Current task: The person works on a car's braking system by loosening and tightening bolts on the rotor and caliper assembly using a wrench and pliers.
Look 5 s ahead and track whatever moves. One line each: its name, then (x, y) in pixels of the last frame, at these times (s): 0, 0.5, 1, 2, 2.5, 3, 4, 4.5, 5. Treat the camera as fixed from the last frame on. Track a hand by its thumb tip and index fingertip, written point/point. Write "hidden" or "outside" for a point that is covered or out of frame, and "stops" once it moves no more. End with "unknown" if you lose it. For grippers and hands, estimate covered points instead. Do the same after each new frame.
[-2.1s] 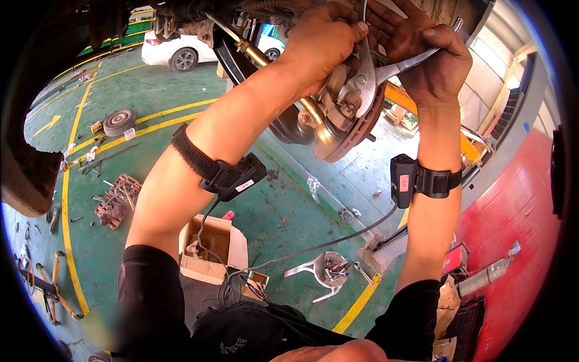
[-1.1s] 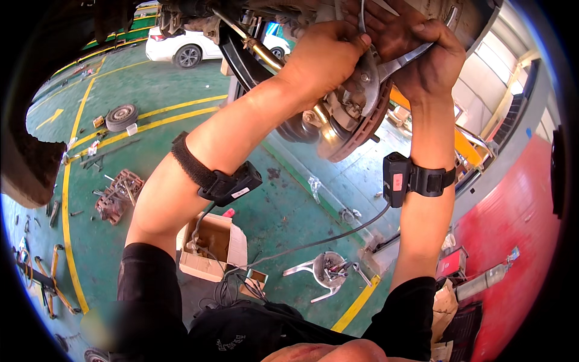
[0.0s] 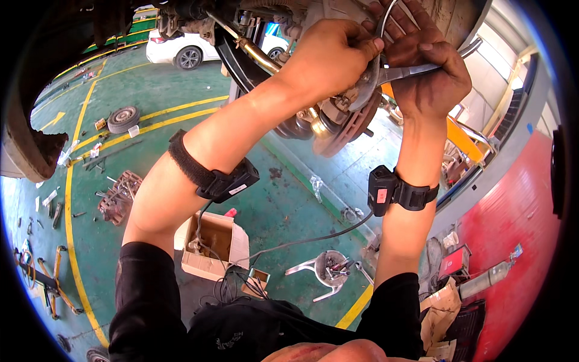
silver slip-joint pliers: (387, 72) (396, 83) (400, 78) (370, 64) (394, 51) (369, 64) (369, 63) (356, 55) (355, 43)
left hand: (382, 44)/(372, 53) (394, 60)/(380, 59) (317, 91)/(334, 82) (302, 110)/(329, 93) (304, 112)/(329, 94) (303, 109)/(326, 95) (300, 111)/(329, 92) (276, 158)/(292, 113) (250, 179)/(257, 145)
right hand: (441, 50)/outside (458, 60)/outside (451, 56)/(439, 17) (413, 3)/(406, 7) (426, 8)/(414, 10) outside/(406, 3) outside/(407, 5) outside outside

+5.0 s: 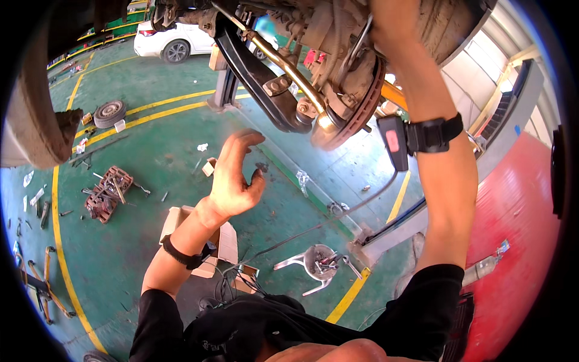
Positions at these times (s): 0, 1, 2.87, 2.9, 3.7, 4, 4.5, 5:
silver slip-joint pliers: (358, 43) (368, 63) (311, 258) (311, 258) (298, 289) (304, 305) (303, 329) (297, 333)
gold steering tie rod: (280, 61) (280, 61) (263, 46) (261, 45) (291, 67) (300, 72) (301, 73) (307, 81)
left hand: (251, 173)/(258, 139) (250, 182)/(260, 154) (293, 93)/(286, 85) (293, 93)/(286, 85) (249, 40)/(259, 32) (258, 42)/(257, 37) (255, 54)/(258, 40) (263, 45)/(259, 38)
right hand: outside (412, 5)/(399, 8) (305, 252)/(310, 246) (304, 252)/(310, 247) (295, 283)/(302, 282) (298, 300)/(305, 299) (303, 321)/(311, 320) (299, 324)/(306, 324)

